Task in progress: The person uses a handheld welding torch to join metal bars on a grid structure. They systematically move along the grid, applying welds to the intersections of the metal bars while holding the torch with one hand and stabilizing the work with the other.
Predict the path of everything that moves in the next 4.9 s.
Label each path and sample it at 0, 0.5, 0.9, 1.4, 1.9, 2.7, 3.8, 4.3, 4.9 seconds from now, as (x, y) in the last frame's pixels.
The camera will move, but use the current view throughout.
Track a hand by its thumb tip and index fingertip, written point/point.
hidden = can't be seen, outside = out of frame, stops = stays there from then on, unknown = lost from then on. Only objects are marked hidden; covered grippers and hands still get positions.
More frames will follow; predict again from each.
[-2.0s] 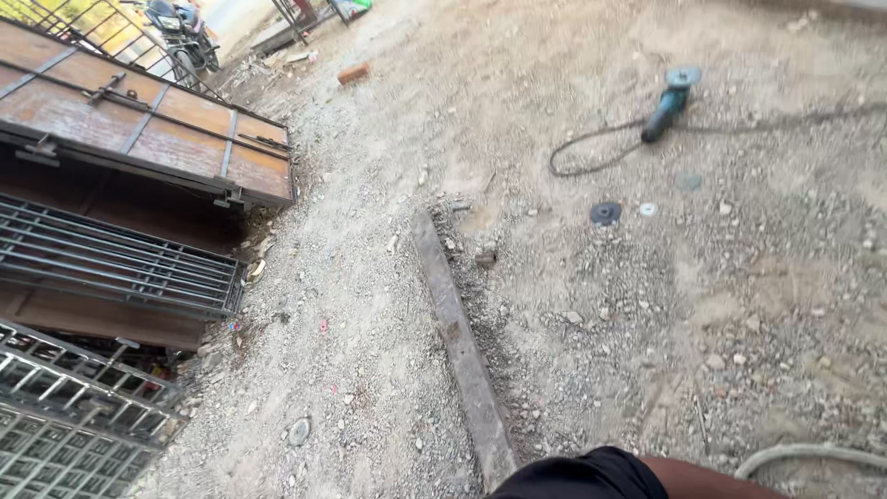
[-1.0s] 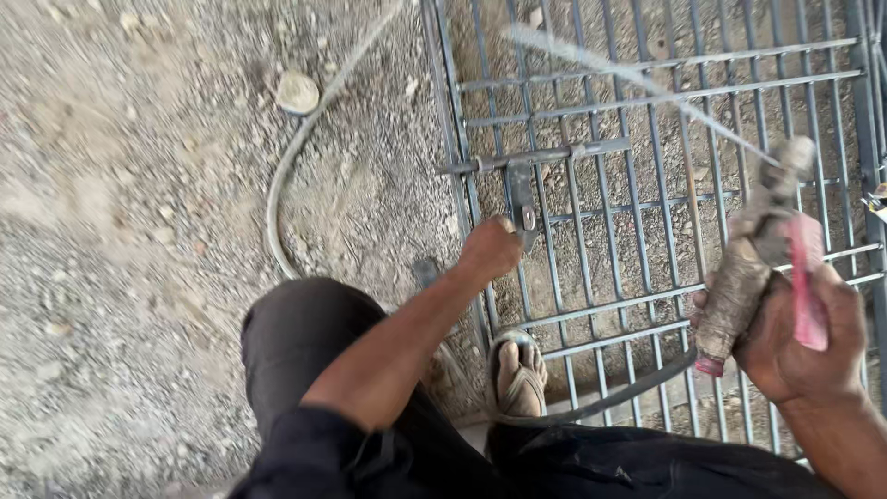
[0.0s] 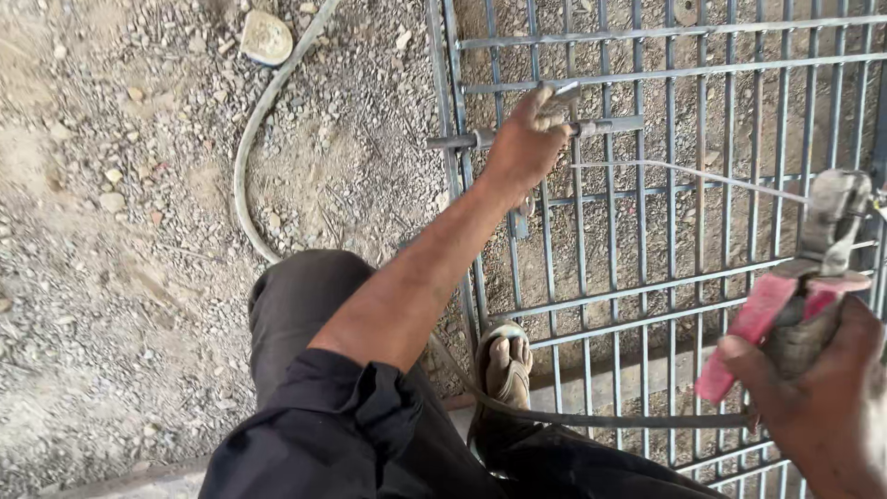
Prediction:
red-handled welding electrode holder with rod: (793, 298) (664, 311) (659, 298) (639, 303) (618, 312) (585, 323) (573, 334) (779, 423) (786, 395)
flat metal latch hasp: (557, 100) (570, 87) (573, 86) (579, 86) (575, 82) (558, 94) (560, 107) (559, 110) (543, 113)
left hand: (557, 135)/(547, 93) (567, 111)/(577, 78) (583, 109)/(578, 73) (587, 105)/(581, 70) (585, 100)/(579, 67) (564, 110)/(553, 81) (572, 117)/(558, 87) (569, 112)/(564, 101) (548, 120)/(544, 120)
right hand: (732, 346)/(793, 314) (627, 388)/(708, 296) (627, 375)/(694, 280) (619, 370)/(668, 283) (621, 377)/(659, 301) (618, 398)/(630, 314) (604, 398)/(622, 331) (773, 372)/(768, 346) (841, 390)/(797, 367)

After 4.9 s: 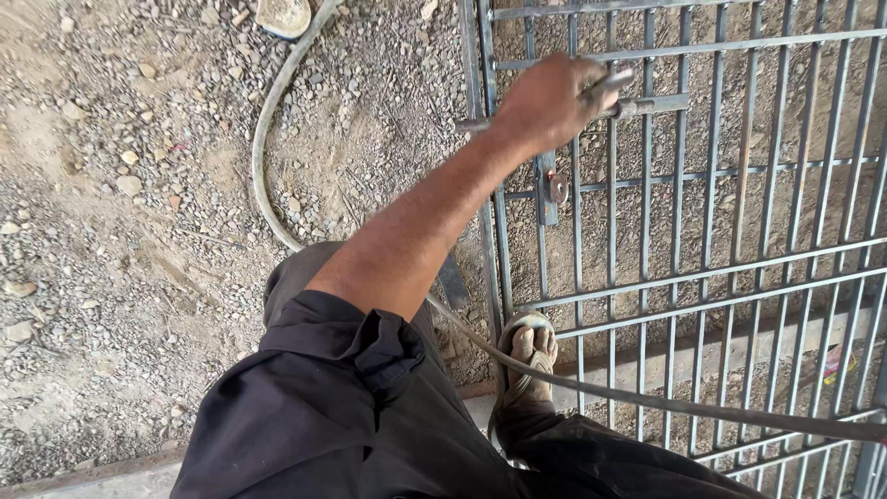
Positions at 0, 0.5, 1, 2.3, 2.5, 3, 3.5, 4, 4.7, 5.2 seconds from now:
red-handled welding electrode holder with rod: (862, 411) (862, 391) (794, 264) (425, 127) (415, 136) (413, 150) (434, 157) (435, 154) (438, 148) (409, 179)
short flat steel bar: (452, 281) (452, 281) (452, 281) (446, 274) (544, 189) (530, 183) (500, 195) (497, 188) (521, 182) (521, 189)
grey welding cable: (259, 173) (259, 173) (259, 173) (392, 331) (376, 320) (360, 295) (361, 298) (356, 299) (353, 296) (349, 308)
left hand: (605, 95)/(600, 94) (598, 112)/(596, 98) (721, 279)/(681, 279) (445, 192)/(428, 216) (423, 192)/(400, 217) (429, 186)/(402, 204) (445, 200)/(414, 215) (447, 203)/(415, 218) (446, 205)/(415, 221) (413, 225)/(384, 232)
right hand: outside/(873, 379) outside/(841, 360) (801, 273)/(765, 234) (453, 275)/(460, 275) (549, 202)/(544, 213) (553, 185)/(546, 177) (529, 198)/(525, 193) (527, 189)/(523, 184) (534, 185)/(522, 179) (519, 176)/(507, 180)

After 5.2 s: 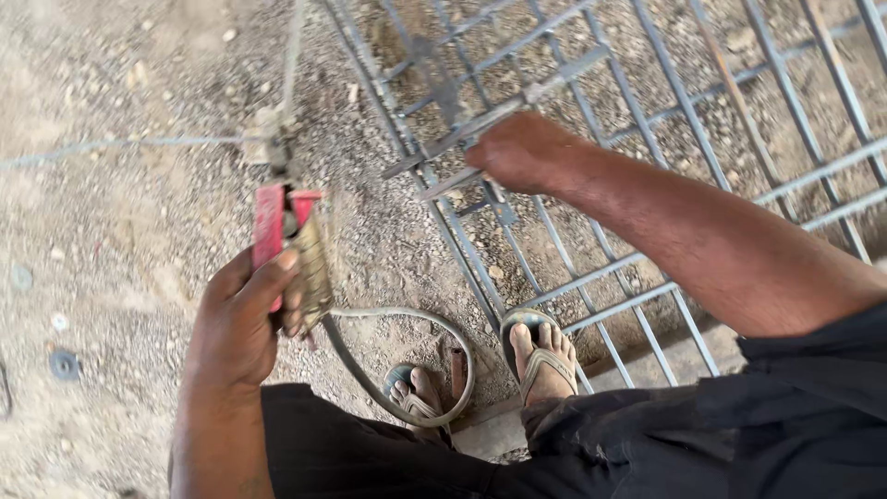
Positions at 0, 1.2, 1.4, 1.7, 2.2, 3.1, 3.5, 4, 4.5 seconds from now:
red-handled welding electrode holder with rod: (284, 233) (287, 236) (285, 234) (307, 221) (637, 191) (840, 247) (764, 259) (725, 289) (661, 305)
short flat steel bar: (449, 183) (443, 185) (435, 198) (392, 233) (404, 217) stops
grey welding cable: (423, 315) (424, 321) (427, 321) (430, 319) (328, 330) (420, 230) (354, 223) (356, 228) (344, 224)
left hand: (286, 257)/(296, 264) (289, 259)/(300, 267) (287, 256)/(299, 263) (314, 252)/(327, 256) (669, 332)/(673, 302) (595, 471)/(617, 422) (473, 273)/(485, 236) (462, 259)/(462, 225) (469, 259)/(467, 220)
right hand: (480, 165)/(486, 170) (480, 180)/(475, 172) (467, 207)/(472, 202) (407, 224)/(409, 195) (647, 257)/(622, 176) (786, 274)/(829, 238) (704, 303)/(791, 256) (675, 331)/(726, 284) (645, 332)/(694, 292)

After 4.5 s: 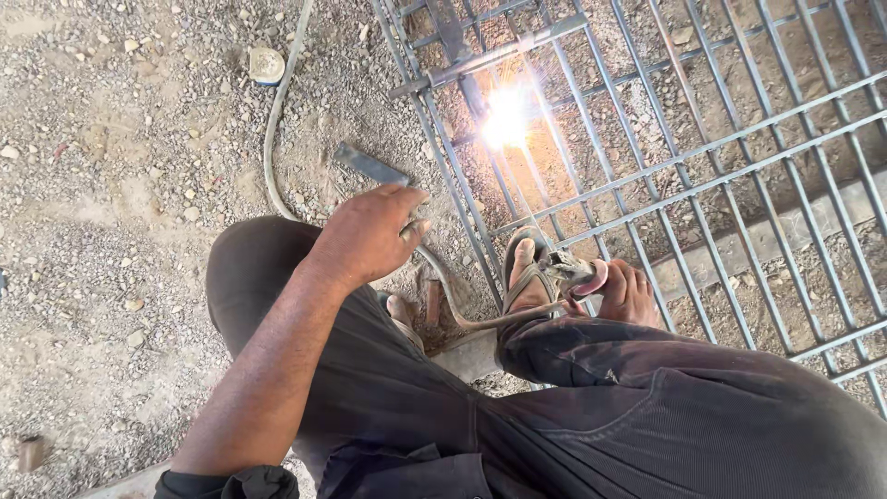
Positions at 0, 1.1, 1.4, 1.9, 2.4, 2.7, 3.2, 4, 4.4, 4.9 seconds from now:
red-handled welding electrode holder with rod: (579, 277) (575, 290) (571, 286) (571, 284) (627, 279) (741, 245) outside (623, 232) (605, 232) (589, 234)
grey welding cable: (277, 201) (279, 196) (280, 194) (279, 198) (273, 207) (271, 189) (264, 130) (393, 199) (383, 194) (399, 191)
left hand: (424, 229)/(420, 193) (429, 234)/(426, 199) (429, 233)/(424, 203) (425, 233)/(420, 203) (413, 240)/(413, 204) (424, 232)/(422, 192) (447, 227)/(446, 188) (277, 137)/(251, 112) (226, 178)/(195, 160) (266, 153)/(233, 129)
right hand: (567, 303)/(605, 264) (568, 313)/(607, 277) (562, 307)/(605, 273) (565, 310)/(605, 277) (588, 291)/(623, 265) (698, 248)/(741, 235) outside (620, 230)/(615, 220) (600, 241)/(603, 228) (581, 245)/(585, 232)

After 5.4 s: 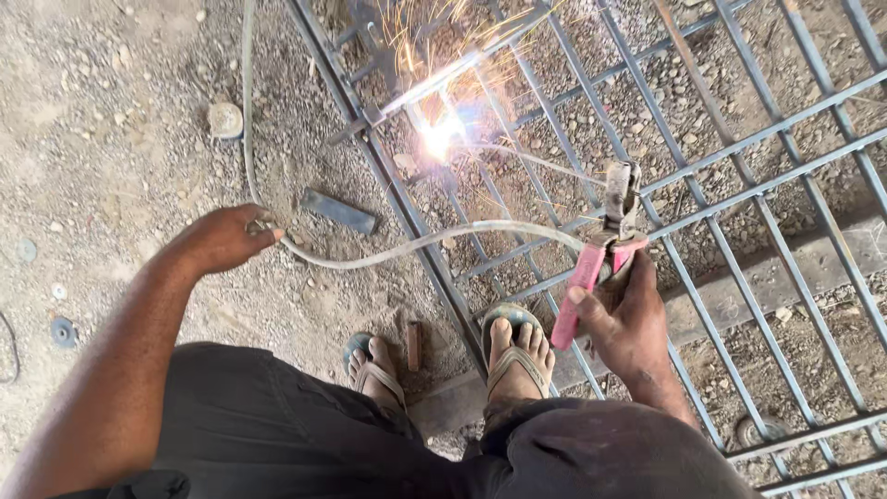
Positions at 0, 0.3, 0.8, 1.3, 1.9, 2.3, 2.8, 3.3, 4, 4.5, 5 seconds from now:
red-handled welding electrode holder with rod: (603, 263) (606, 264) (601, 267) (602, 270) (603, 272) (602, 269) (596, 270) (656, 259) (513, 221) (527, 230) (543, 221)
grey welding cable: (381, 256) (384, 253) (383, 254) (384, 255) (389, 255) (390, 257) (390, 258) (388, 260) (383, 236) (402, 235) (413, 228)
left hand: (281, 234)/(265, 216) (282, 234)/(265, 214) (284, 230)/(267, 211) (285, 229)/(265, 212) (288, 230)/(268, 212) (291, 232)/(271, 212) (294, 231)/(275, 213) (291, 258)/(280, 237) (314, 172)/(305, 157) (345, 172)/(337, 174) (344, 176)/(337, 180)
right hand: (573, 290)/(624, 252) (577, 294)/(617, 262) (568, 299)/(618, 264) (567, 306)/(621, 264) (569, 311)/(625, 264) (566, 313)/(622, 261) (559, 322)/(620, 266) (627, 277)/(653, 242) (580, 239)/(544, 195) (581, 230)/(536, 198) (603, 219)/(550, 185)

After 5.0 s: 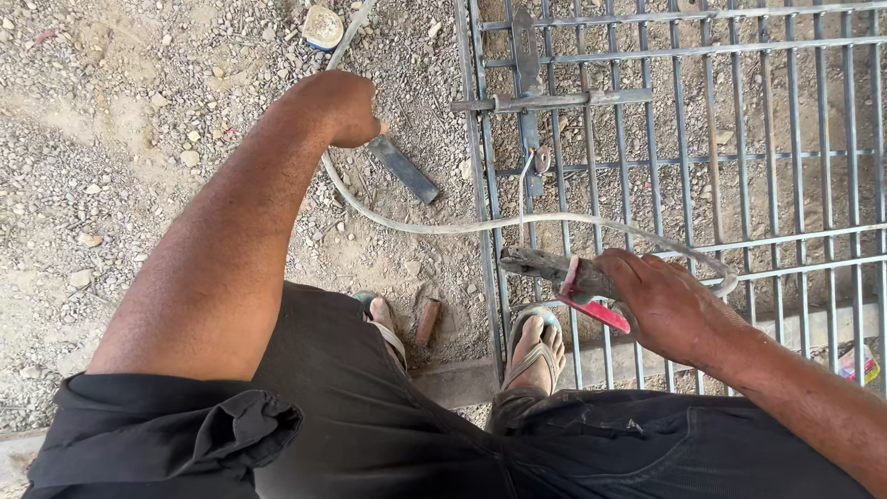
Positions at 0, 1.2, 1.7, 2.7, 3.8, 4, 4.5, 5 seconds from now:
red-handled welding electrode holder with rod: (575, 280) (571, 288) (571, 290) (561, 304) (556, 300) stops
grey welding cable: (423, 229) (431, 233) (440, 238) stops
left hand: (373, 135)/(352, 132) (379, 138)/(353, 126) (386, 142)/(363, 119) (390, 148)/(373, 120) (392, 144)/(376, 110) (395, 145)/(376, 108) (394, 146)/(375, 111) (388, 147)/(371, 118)
right hand: (635, 300)/(601, 255) (621, 323)/(591, 268) (619, 326)/(595, 271) (611, 338)/(584, 286) (604, 329)/(575, 285) (602, 332)/(573, 283) (595, 343)/(576, 281) (592, 340)/(575, 283)

